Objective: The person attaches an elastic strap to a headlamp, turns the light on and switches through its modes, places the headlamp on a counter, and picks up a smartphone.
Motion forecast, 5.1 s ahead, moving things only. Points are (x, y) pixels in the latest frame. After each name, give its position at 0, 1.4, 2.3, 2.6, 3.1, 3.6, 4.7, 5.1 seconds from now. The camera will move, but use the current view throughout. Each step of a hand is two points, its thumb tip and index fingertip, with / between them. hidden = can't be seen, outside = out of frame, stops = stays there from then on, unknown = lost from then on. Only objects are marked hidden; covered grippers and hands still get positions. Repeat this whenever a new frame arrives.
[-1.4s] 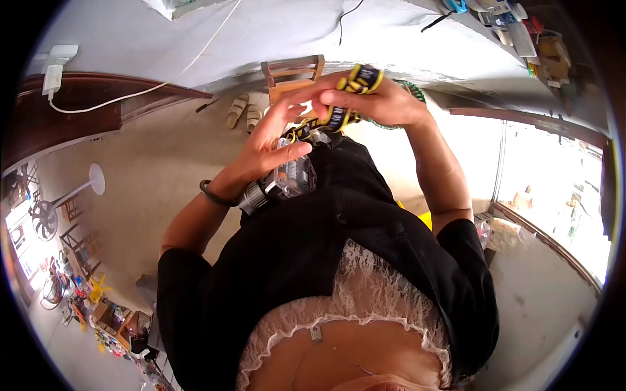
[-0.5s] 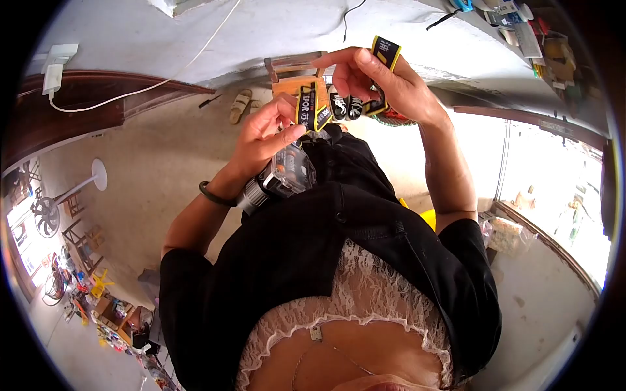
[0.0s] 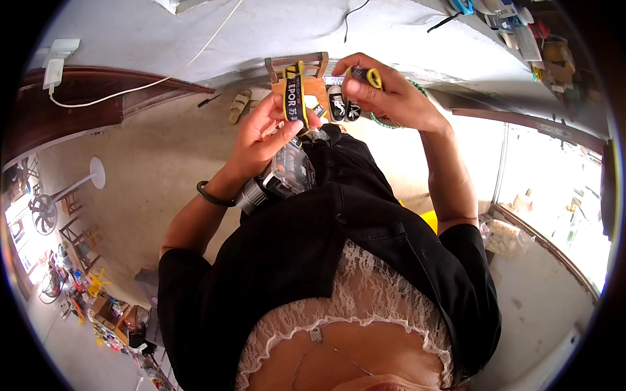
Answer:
silver headlamp: (280, 176) (279, 187) stops
black and yellow elastic strap: (295, 96) (321, 108) (314, 109) (314, 110) (305, 116) (296, 121) (310, 113) (310, 115)
left hand: (300, 125)/(305, 110) (299, 127)/(309, 111) (293, 126)/(304, 113) (294, 127)/(305, 112) (296, 128)/(306, 127) (289, 129)/(296, 116) (300, 133)/(300, 128) (298, 131)/(293, 129)
right hand: (345, 80)/(334, 74) (344, 102)/(330, 75) (340, 97)/(324, 80) (335, 101)/(318, 86) (312, 122)/(297, 98) (310, 131)/(297, 98) (320, 122)/(323, 103) (314, 126)/(318, 109)

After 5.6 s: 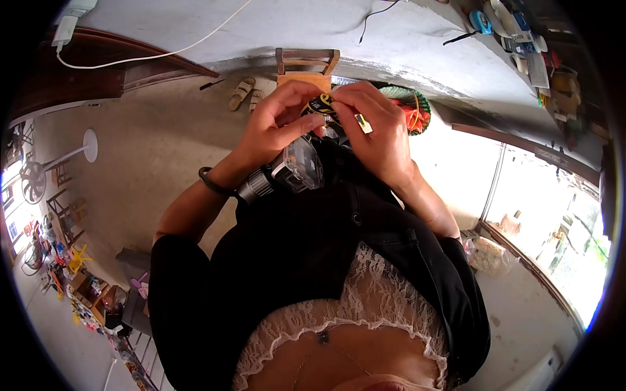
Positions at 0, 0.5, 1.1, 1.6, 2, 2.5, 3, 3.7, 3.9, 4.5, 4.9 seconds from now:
silver headlamp: (286, 172) (286, 167) (284, 158) (283, 152) (269, 136) (294, 104) (307, 83) (313, 69) (305, 64) (292, 78) (314, 102)
black and yellow elastic strap: (321, 104) (319, 113) (368, 85) (402, 94) (378, 100) (368, 91) (357, 53) (347, 42) (342, 36) (384, 69) (389, 89)
left hand: (319, 114)/(320, 99) (317, 107)/(319, 103) (296, 91)/(303, 91) (284, 186)/(290, 103) (279, 158)/(276, 102) (299, 101)/(310, 68) (332, 122)/(295, 38) (338, 93)/(289, 29) (338, 93)/(280, 29) (321, 109)/(278, 37) (334, 126)/(308, 65)
right hand: (338, 105)/(338, 96) (337, 106)/(334, 99) (468, 57)/(447, 53) (505, 89)/(505, 68) (461, 84)/(440, 54) (368, 108)/(365, 76) (360, 123)/(357, 88) (362, 116)/(371, 82) (358, 114)/(368, 79) (434, 103)/(430, 73) (448, 87)/(429, 67)

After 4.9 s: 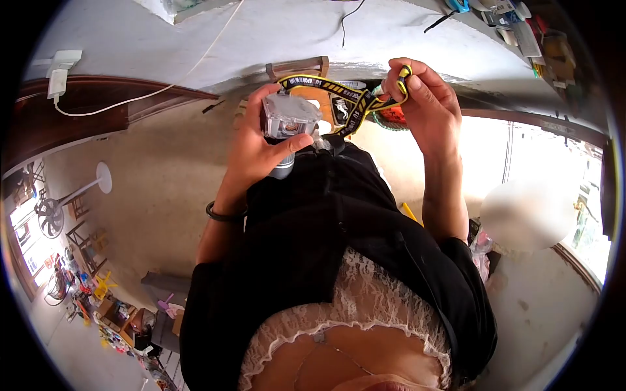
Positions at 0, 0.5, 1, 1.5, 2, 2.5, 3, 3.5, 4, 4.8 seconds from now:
silver headlamp: (289, 121) (281, 143) (295, 157) (284, 154) (284, 165) (285, 172) (284, 173) (284, 175) stops
black and yellow elastic strap: (352, 96) (340, 86) (321, 107) (321, 130) (320, 141) (311, 131) (313, 131) (310, 128) (308, 129) (321, 125)
left hand: (309, 140)/(278, 86) (265, 146)/(256, 98) (287, 154)/(288, 116) (271, 132)/(290, 115) (281, 141)/(296, 138) (282, 152)/(295, 141) (281, 156)/(295, 133) (279, 160)/(291, 133) (280, 161)/(292, 132) (285, 168)/(294, 141)
right hand: (413, 81)/(390, 64) (383, 116)/(372, 93) (354, 141)/(342, 122) (330, 136)/(318, 117) (329, 150)/(320, 135) (331, 172)/(324, 164) (319, 181)/(318, 170) (318, 182)/(322, 169) (325, 176)/(327, 167) (317, 188)/(330, 181)

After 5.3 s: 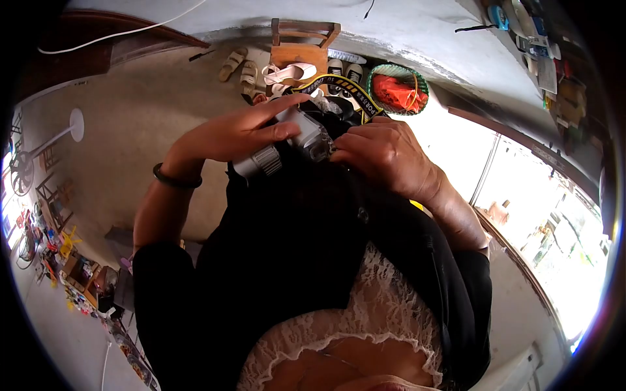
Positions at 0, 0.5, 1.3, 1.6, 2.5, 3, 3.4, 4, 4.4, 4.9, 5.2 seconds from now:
silver headlamp: (296, 141) (293, 139) (292, 139) (297, 139) (294, 92) (277, 91) (278, 75) (277, 48) (301, 34) outside outside
black and yellow elastic strap: (352, 90) (346, 91) (351, 89) (354, 94) (361, 84) (359, 101) (358, 110) (358, 88) (389, 64) (382, 56) (368, 54)
left hand: (294, 132)/(310, 98) (293, 130)/(309, 92) (291, 126)/(306, 94) (293, 130)/(304, 94) (337, 112)/(316, 48) (317, 111)/(280, 47) (306, 87)/(280, 32) (275, 35)/(269, 14) (332, 77)/(290, 4) (216, 2)/outside outside
right hand: (338, 157)/(347, 151) (332, 158)/(341, 147) (332, 161)/(346, 157) (330, 157)/(353, 159) (343, 129)/(353, 134) (358, 119)/(365, 113) (369, 97)/(373, 117) (375, 74)/(364, 98) (405, 40)/(375, 58) (410, 76)/(406, 68) (384, 55)/(381, 46)

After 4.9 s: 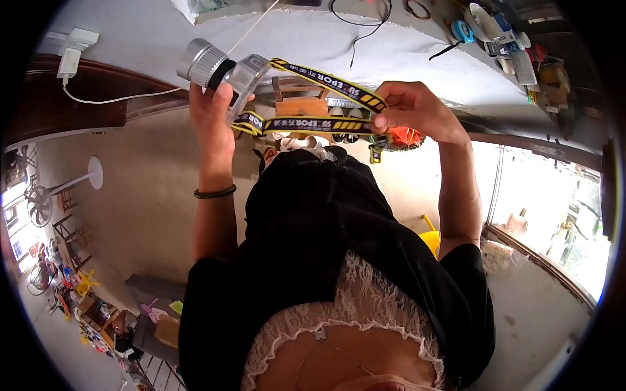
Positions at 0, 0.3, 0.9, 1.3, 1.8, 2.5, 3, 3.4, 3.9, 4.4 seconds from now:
silver headlamp: (225, 74) (212, 71) (193, 70) (201, 83) (188, 91) (195, 99) (255, 98) (261, 95) (257, 91) (267, 96)
black and yellow elastic strap: (350, 108) (343, 107) (331, 102) (345, 109) (343, 108) (361, 91) (387, 120) (376, 120) (375, 112) (340, 96)
left hand: (224, 82)/(217, 64) (200, 72)/(208, 61) (199, 73)/(182, 60) (192, 75)/(202, 71) (177, 86)/(190, 81) (187, 93)/(198, 85) (257, 98)/(264, 83) (267, 92)/(271, 82) (258, 85)/(268, 82) (277, 93)/(267, 81)
right hand: (373, 119)/(372, 112) (355, 105)/(353, 97) (353, 115)/(358, 114) (374, 137)/(376, 131) (400, 135)/(394, 131) (445, 97)/(444, 82) (409, 106)/(415, 80) (388, 98)/(394, 77) (374, 98)/(379, 74) (335, 97)/(347, 86)

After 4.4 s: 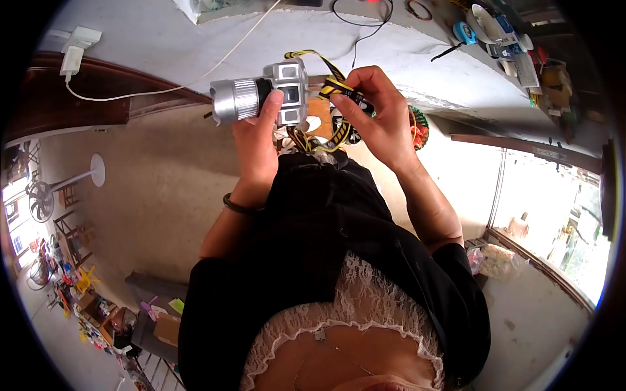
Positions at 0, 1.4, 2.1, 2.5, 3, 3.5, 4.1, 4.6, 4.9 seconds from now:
silver headlamp: (266, 96) (273, 108) (288, 169) (285, 175) (290, 184) stops
black and yellow elastic strap: (338, 96) (328, 98) (335, 138) (324, 158) (322, 158) (327, 150) (326, 163) stops
left hand: (277, 93)/(267, 81) (308, 108)/(256, 72) (285, 175)/(272, 128) (278, 159)/(271, 140) (294, 159)/(303, 144) (309, 162)/(309, 155) (313, 172)/(296, 154) (312, 191)/(299, 166) (307, 193)/(296, 168)
right hand: (334, 97)/(346, 86) (328, 103)/(328, 89) (332, 147)/(332, 140) (313, 148)/(311, 139) (322, 166)/(321, 158) (330, 175)/(339, 171) (323, 173)/(323, 157) (326, 198)/(326, 187) (332, 200)/(335, 196)

